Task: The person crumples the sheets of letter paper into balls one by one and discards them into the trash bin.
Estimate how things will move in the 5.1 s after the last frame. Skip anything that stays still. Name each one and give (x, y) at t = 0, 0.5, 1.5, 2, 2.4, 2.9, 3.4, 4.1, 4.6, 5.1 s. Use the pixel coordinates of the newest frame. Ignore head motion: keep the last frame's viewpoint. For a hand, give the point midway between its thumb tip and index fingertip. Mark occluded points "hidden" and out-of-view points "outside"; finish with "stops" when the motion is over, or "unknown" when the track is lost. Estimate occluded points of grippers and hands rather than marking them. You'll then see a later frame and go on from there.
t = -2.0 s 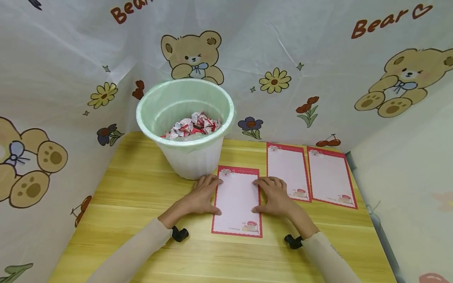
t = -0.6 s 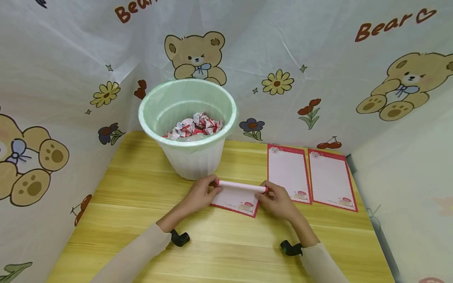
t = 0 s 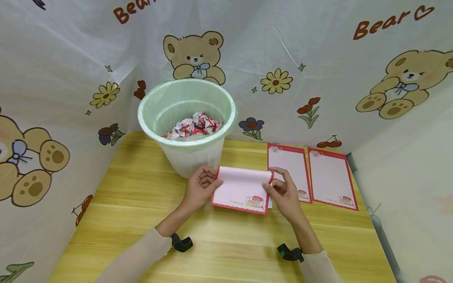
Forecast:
red-bordered pink letter paper: (243, 186) (242, 186) (239, 193) (237, 195) (235, 193) (236, 186) (233, 188) (236, 191) stops
left hand: (222, 178) (224, 176) (229, 183) (234, 185) (237, 185) (233, 180) (233, 182) (237, 183) (243, 189) (240, 193)
right hand: (270, 179) (272, 178) (261, 185) (252, 185) (250, 182) (251, 178) (242, 184) (246, 183) (249, 182) (249, 186)

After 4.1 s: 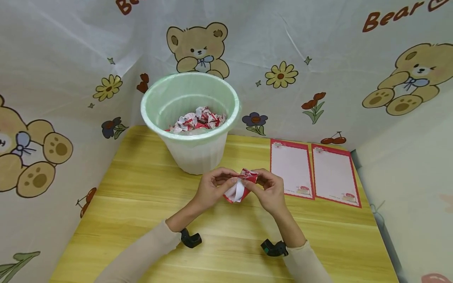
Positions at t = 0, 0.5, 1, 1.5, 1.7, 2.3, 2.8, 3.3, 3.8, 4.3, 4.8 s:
left hand: (240, 179) (246, 185) (242, 189) (240, 194) (240, 194) (239, 192) (242, 190) (244, 188) (238, 181) stops
right hand: (249, 179) (252, 178) (252, 182) (250, 183) (249, 186) (255, 182) (252, 182) (248, 186) (243, 193) (239, 193) (241, 188)

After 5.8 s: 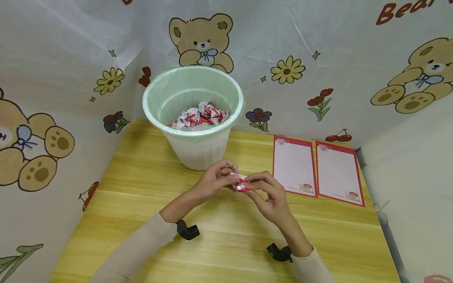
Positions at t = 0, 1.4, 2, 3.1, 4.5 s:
red-bordered pink letter paper: (241, 184) (242, 183) (242, 187) (242, 185) (240, 202)
left hand: (241, 177) (244, 182) (243, 187) (243, 188) (235, 200)
right hand: (248, 191) (249, 189) (249, 190) (251, 188) (250, 203)

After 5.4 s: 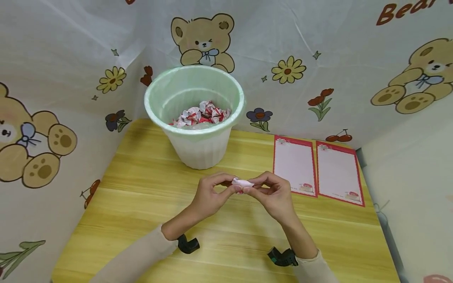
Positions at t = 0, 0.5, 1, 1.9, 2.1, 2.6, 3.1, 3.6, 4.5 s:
red-bordered pink letter paper: (242, 185) (238, 188) (232, 186) (225, 185) (225, 186) (226, 187) (224, 187) (211, 176) (184, 125)
left hand: (243, 187) (237, 190) (231, 187) (223, 187) (223, 188) (223, 188) (221, 188) (209, 176) (180, 125)
right hand: (251, 188) (247, 189) (253, 175) (248, 122) (247, 107) (240, 92) stops

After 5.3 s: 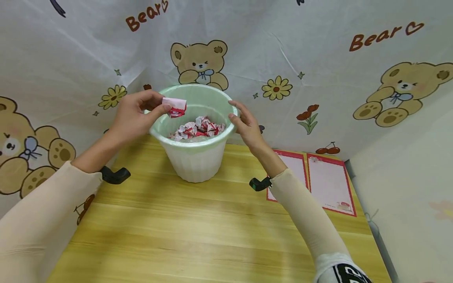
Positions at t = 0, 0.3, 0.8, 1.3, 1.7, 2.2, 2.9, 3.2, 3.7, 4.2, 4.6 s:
red-bordered pink letter paper: (174, 107) (178, 106) (176, 106) (177, 122) stops
left hand: (170, 107) (174, 104) (173, 104) (171, 98) (170, 102) (169, 111) (177, 155) (184, 173) (195, 191) (202, 197) (205, 199)
right hand: (233, 108) (234, 108) (234, 108) (235, 109) (235, 109) (238, 110) (264, 144) (274, 161) (293, 175) (301, 179) (300, 182)

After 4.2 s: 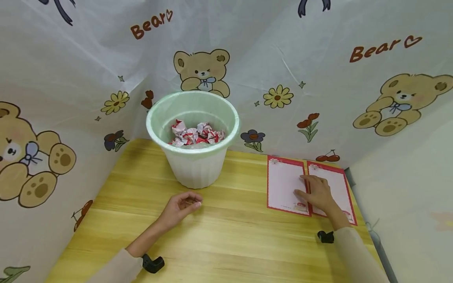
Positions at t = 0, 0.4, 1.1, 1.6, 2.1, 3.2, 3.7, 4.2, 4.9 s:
red-bordered pink letter paper: (287, 185) (289, 184) (282, 189) (262, 200) (242, 210) (239, 214) (240, 216) (241, 210) (246, 203)
left hand: (202, 203) (205, 205) (209, 207) (216, 209) (220, 212) (225, 216) (225, 218) (225, 212) (223, 193)
right hand: (301, 185) (300, 189) (294, 194) (272, 205) (252, 213) (254, 216) (255, 218) (258, 213) (266, 199)

